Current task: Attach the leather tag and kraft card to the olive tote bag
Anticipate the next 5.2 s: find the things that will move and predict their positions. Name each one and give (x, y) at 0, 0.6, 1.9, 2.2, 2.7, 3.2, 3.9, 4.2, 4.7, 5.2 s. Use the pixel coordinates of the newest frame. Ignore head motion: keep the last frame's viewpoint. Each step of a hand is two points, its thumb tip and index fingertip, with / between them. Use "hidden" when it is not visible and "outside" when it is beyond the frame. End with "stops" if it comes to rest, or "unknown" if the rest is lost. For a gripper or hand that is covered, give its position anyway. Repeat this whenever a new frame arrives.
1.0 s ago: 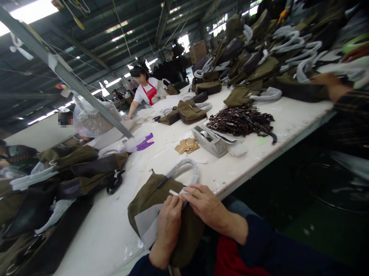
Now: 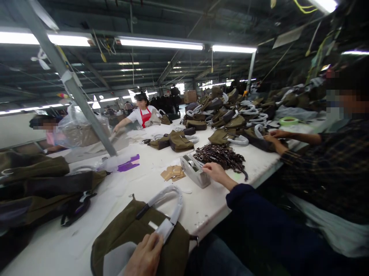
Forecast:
olive tote bag: (140, 239) (141, 241) (136, 254) (136, 258) (137, 259) (137, 255) (138, 252) (139, 253) stops
white wrapping sheet: (133, 253) (132, 253) (126, 261) (126, 261) (127, 261) (123, 258) (120, 253) (118, 255) (129, 258) (131, 270)
left hand: (153, 250)/(164, 239) (150, 251)/(164, 238) (154, 253)/(162, 248) (155, 254)/(162, 249) (157, 253)/(162, 252) (155, 247)/(158, 245) (153, 236)/(155, 241) (149, 243)/(151, 235) (129, 261)/(130, 255) outside
right hand: (205, 168)/(204, 170) (202, 169)/(203, 171) (163, 232)/(166, 238) (163, 239)/(165, 243) (164, 244)/(169, 249) (166, 234)/(162, 230) (159, 229)/(163, 230) (161, 231)/(161, 229) (141, 255)/(140, 246) (148, 253)/(144, 250)

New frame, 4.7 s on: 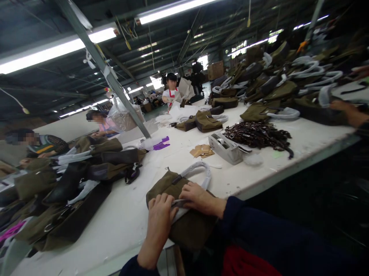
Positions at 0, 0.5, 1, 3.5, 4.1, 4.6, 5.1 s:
olive tote bag: (180, 205) (182, 205) (182, 205) (181, 194) (180, 197) stops
white wrapping sheet: (175, 205) (175, 216) (175, 223) (190, 200) stops
left hand: (175, 207)/(175, 204) (165, 221)/(171, 220) (173, 222)/(170, 232) (195, 200)/(187, 192) (194, 202)/(186, 192) (193, 202)/(185, 191) (189, 199)/(184, 190)
right hand: (182, 206)/(181, 200) (188, 205)/(184, 203) (187, 218)/(188, 208) (239, 149)/(246, 153) (212, 181)/(214, 183) (193, 201)/(200, 204) (200, 194)/(200, 192)

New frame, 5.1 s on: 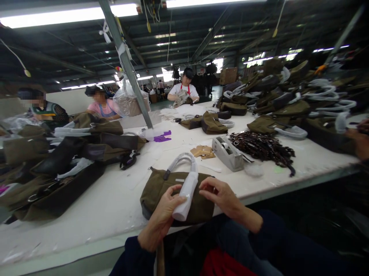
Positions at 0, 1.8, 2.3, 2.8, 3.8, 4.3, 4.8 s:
olive tote bag: (177, 195) hidden (192, 190) (190, 189) (187, 196) (183, 200) (180, 203)
white wrapping sheet: (186, 196) (199, 202) stops
kraft card tag: hidden hidden (197, 150) (198, 157) (200, 178) (193, 182) (191, 183)
right hand: (199, 194)/(199, 192) (212, 161)/(210, 160) (194, 143)/(194, 144) (186, 144)/(186, 145) (185, 165)/(185, 166) (179, 168)/(181, 171) (173, 176)/(175, 176)

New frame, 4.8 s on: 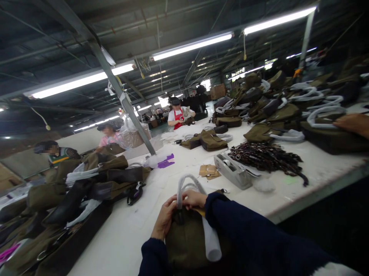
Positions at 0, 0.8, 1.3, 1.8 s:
kraft card tag: (199, 212) (179, 224) (182, 230) (184, 230)
left hand: (181, 202)/(183, 197) (175, 212)/(177, 210) (181, 216)/(181, 218) (181, 214)/(182, 218)
right hand: (181, 206)/(182, 206) (180, 216)/(180, 210) (183, 220)/(181, 211) (186, 219)/(181, 209)

